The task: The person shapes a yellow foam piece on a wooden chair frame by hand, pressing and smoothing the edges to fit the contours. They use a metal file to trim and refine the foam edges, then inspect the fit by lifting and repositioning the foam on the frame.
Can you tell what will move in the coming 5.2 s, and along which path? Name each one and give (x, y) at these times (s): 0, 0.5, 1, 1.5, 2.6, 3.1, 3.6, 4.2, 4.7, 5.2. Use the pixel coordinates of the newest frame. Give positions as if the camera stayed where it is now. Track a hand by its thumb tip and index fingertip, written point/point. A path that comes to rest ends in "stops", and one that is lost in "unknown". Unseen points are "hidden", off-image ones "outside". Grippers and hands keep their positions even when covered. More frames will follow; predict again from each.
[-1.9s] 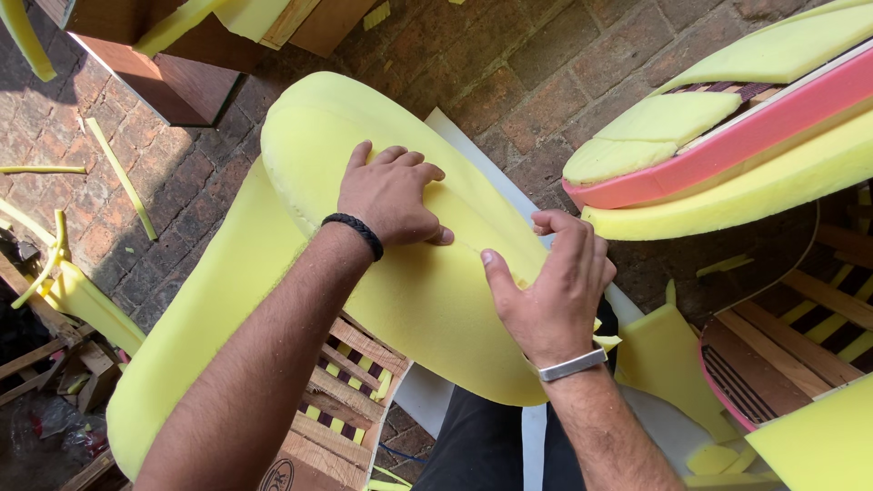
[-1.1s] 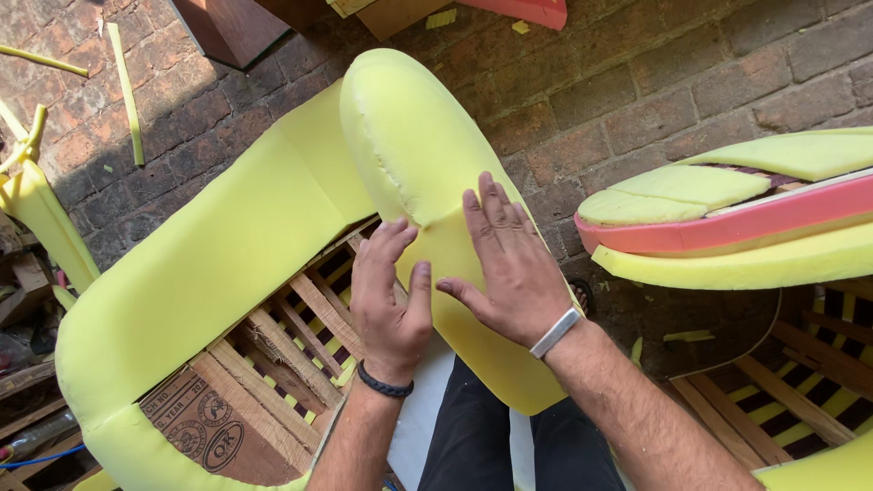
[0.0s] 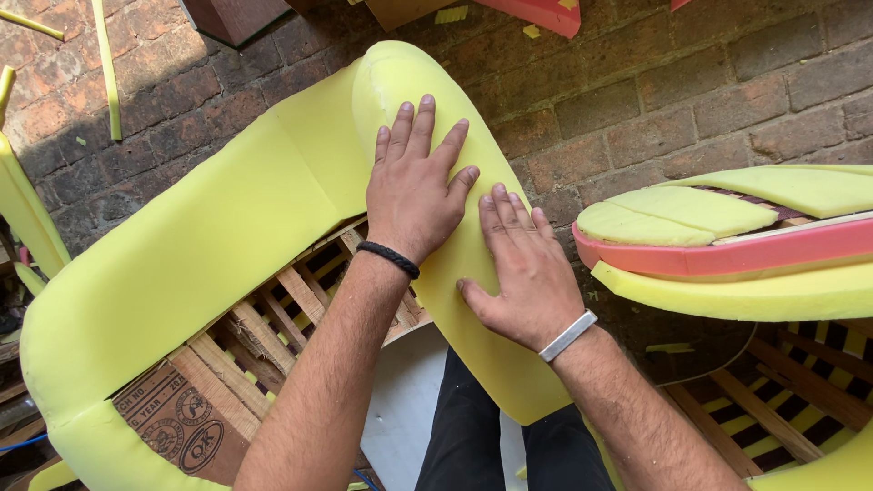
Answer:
yellow foam armrest strip: (498, 307) (516, 310) (511, 308) (499, 313) (452, 326) (480, 312) (495, 312) (492, 306) (497, 312) (473, 336)
left hand: (473, 164)/(461, 116) (493, 183)/(474, 128) (491, 185)/(473, 133) (402, 231)/(380, 196) (408, 277)/(404, 277) (432, 255)/(421, 258) (441, 249)/(399, 235) (435, 295)/(423, 277) (429, 304)/(420, 285) (457, 331)/(410, 277)
right hand: (469, 280)/(491, 194) (482, 288)/(508, 217) (488, 290)/(502, 225) (454, 303)/(494, 203) (423, 278)/(406, 200) (437, 251)/(417, 174) (427, 242)/(451, 137) (441, 239)/(451, 123) (434, 226)/(460, 118) (483, 236)/(521, 161)

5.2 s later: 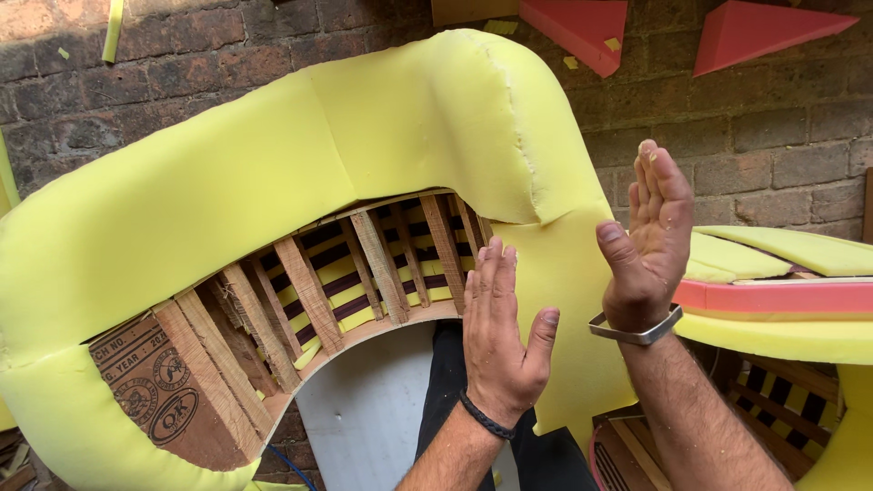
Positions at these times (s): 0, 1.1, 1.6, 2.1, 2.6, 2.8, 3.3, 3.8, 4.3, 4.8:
yellow foam armrest strip: (566, 316) (603, 329) (583, 332) (415, 459) outside outside outside outside outside outside
left hand: (550, 309)/(505, 250) (651, 306)/(617, 238) (628, 321)/(575, 269) (456, 451)/(395, 378) outside/(84, 443) outside/(133, 455) outside/(178, 443) outside/(234, 447) (327, 485)/(291, 476) (309, 479)/(309, 470)
right hand: (603, 222)/(656, 160) (700, 362)/(692, 331) (624, 291)/(587, 273) (511, 407)/(507, 363) (325, 475)/(371, 419) (350, 469)/(394, 416) (349, 474)/(398, 443) (382, 446)/(407, 428) (359, 433)/(307, 452) (356, 438)/(309, 455)

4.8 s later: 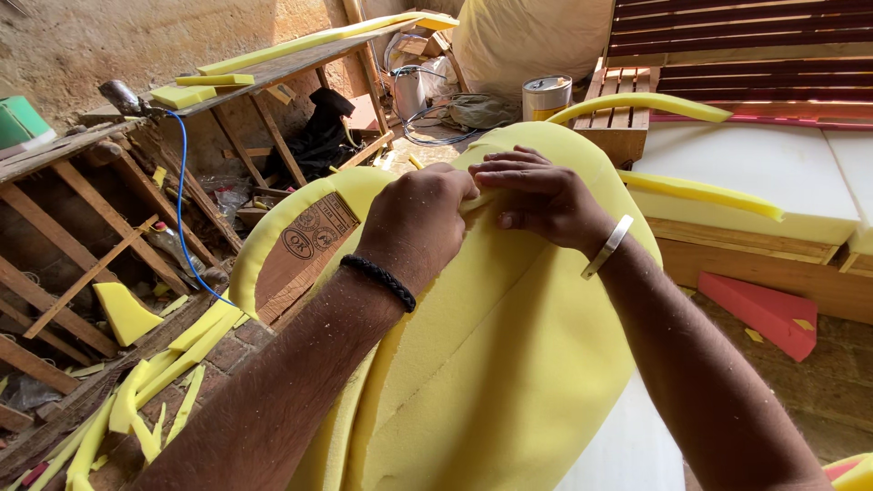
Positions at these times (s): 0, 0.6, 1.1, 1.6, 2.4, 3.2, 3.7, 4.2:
yellow foam armrest strip: (389, 286) (381, 318) (383, 307) (374, 316) (368, 307) (363, 305) (362, 306) (371, 303)
left hand: (453, 209)/(465, 193) (470, 263)/(470, 204) (445, 248)/(464, 234) (430, 269)/(452, 248) (407, 299)/(425, 277) (397, 333)/(403, 312) (393, 364)/(393, 317) (402, 404)/(391, 327)
right hand: (493, 227)/(477, 180) (531, 225)/(505, 169) (485, 253)/(472, 227) (482, 283)/(459, 234) (460, 300)/(437, 261) (444, 323)/(418, 287) (461, 321)/(424, 254) (450, 339)/(426, 324)

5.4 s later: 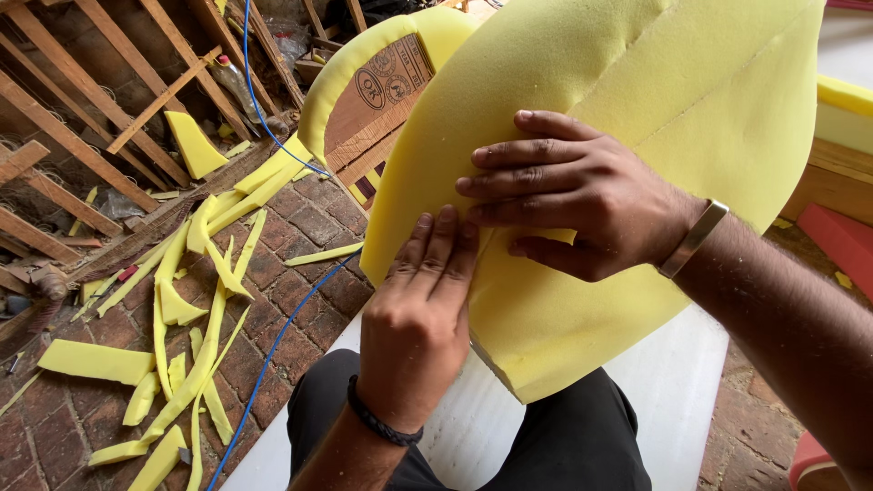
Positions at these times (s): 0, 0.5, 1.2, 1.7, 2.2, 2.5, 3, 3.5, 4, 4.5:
yellow foam armrest strip: (471, 123) (481, 125) (445, 137) (452, 127) (462, 108) (473, 121) (482, 119) (502, 112) (512, 122) (509, 119)
left hand: (453, 276)/(465, 218) (472, 324)/(438, 252) (467, 352)/(421, 270) (480, 341)/(439, 240) (517, 302)/(472, 166) (562, 221)/(543, 76) (604, 156)/(604, 24) (606, 132)/(591, 11) (580, 45)/outside (524, 177)/(498, 86)
right hand: (510, 250)/(477, 218) (540, 253)/(484, 186) (502, 284)/(458, 242) (546, 259)/(564, 181) (553, 263)/(563, 194) (560, 267)/(566, 202) (599, 236)/(602, 174) outside outside (542, 60)/outside

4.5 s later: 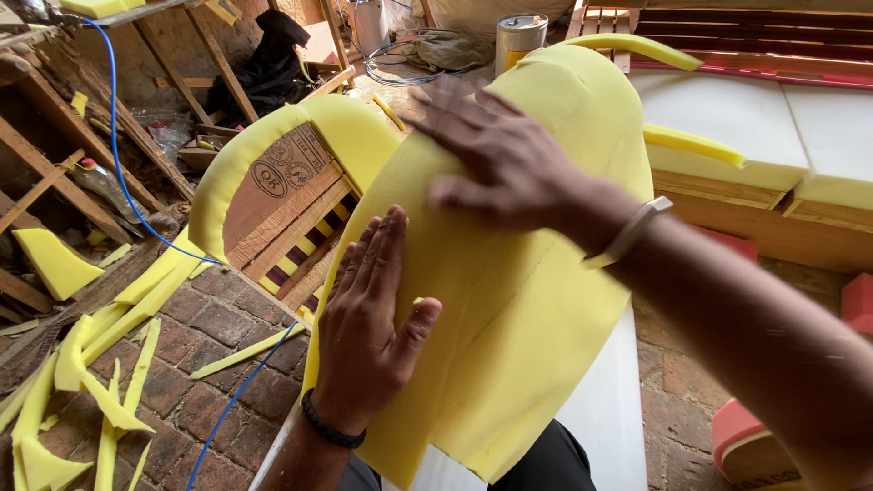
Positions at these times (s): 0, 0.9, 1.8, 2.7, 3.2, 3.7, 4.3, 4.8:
yellow foam armrest strip: (409, 245) (427, 235) (450, 237) (455, 232) (452, 223) (447, 223) (472, 227) (583, 347)
left hand: (433, 297)/(394, 215) (430, 313)/(401, 231) (444, 323)/(417, 242) (463, 312)/(427, 234) (455, 320)/(423, 243) (460, 320)/(428, 246) (490, 324)/(444, 241) (627, 468)/(586, 358)
right hand: (428, 192)/(406, 97) (518, 84)/(512, 54) (594, 42)/(572, 52) (551, 89)/(543, 47) (551, 129)/(603, 53) (599, 92)/(630, 44) (611, 76)/(609, 55) (601, 241)/(591, 201)

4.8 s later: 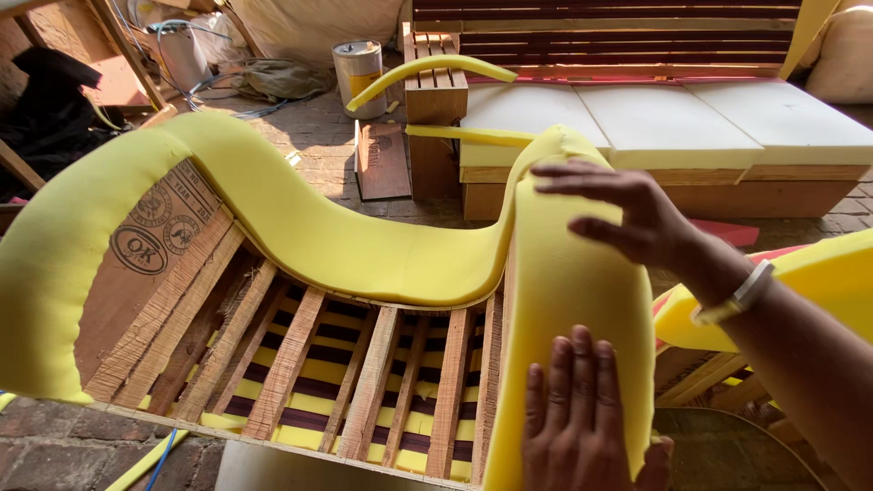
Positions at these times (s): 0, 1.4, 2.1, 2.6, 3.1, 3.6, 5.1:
yellow foam armrest strip: (580, 334) (618, 317) (615, 310) (621, 333) (599, 311) (596, 327) (569, 318)
left hand: (657, 434)/(593, 344) (692, 455)/(575, 398) (691, 390)/(573, 335) (677, 379)/(568, 345) (637, 320)/(545, 280) (607, 322)/(544, 292) outside
right hand: (571, 228)/(548, 192) (614, 427)/(564, 376) (620, 351)/(568, 329) (614, 384)/(567, 345) (582, 303)/(539, 279) (572, 312)/(547, 288) outside

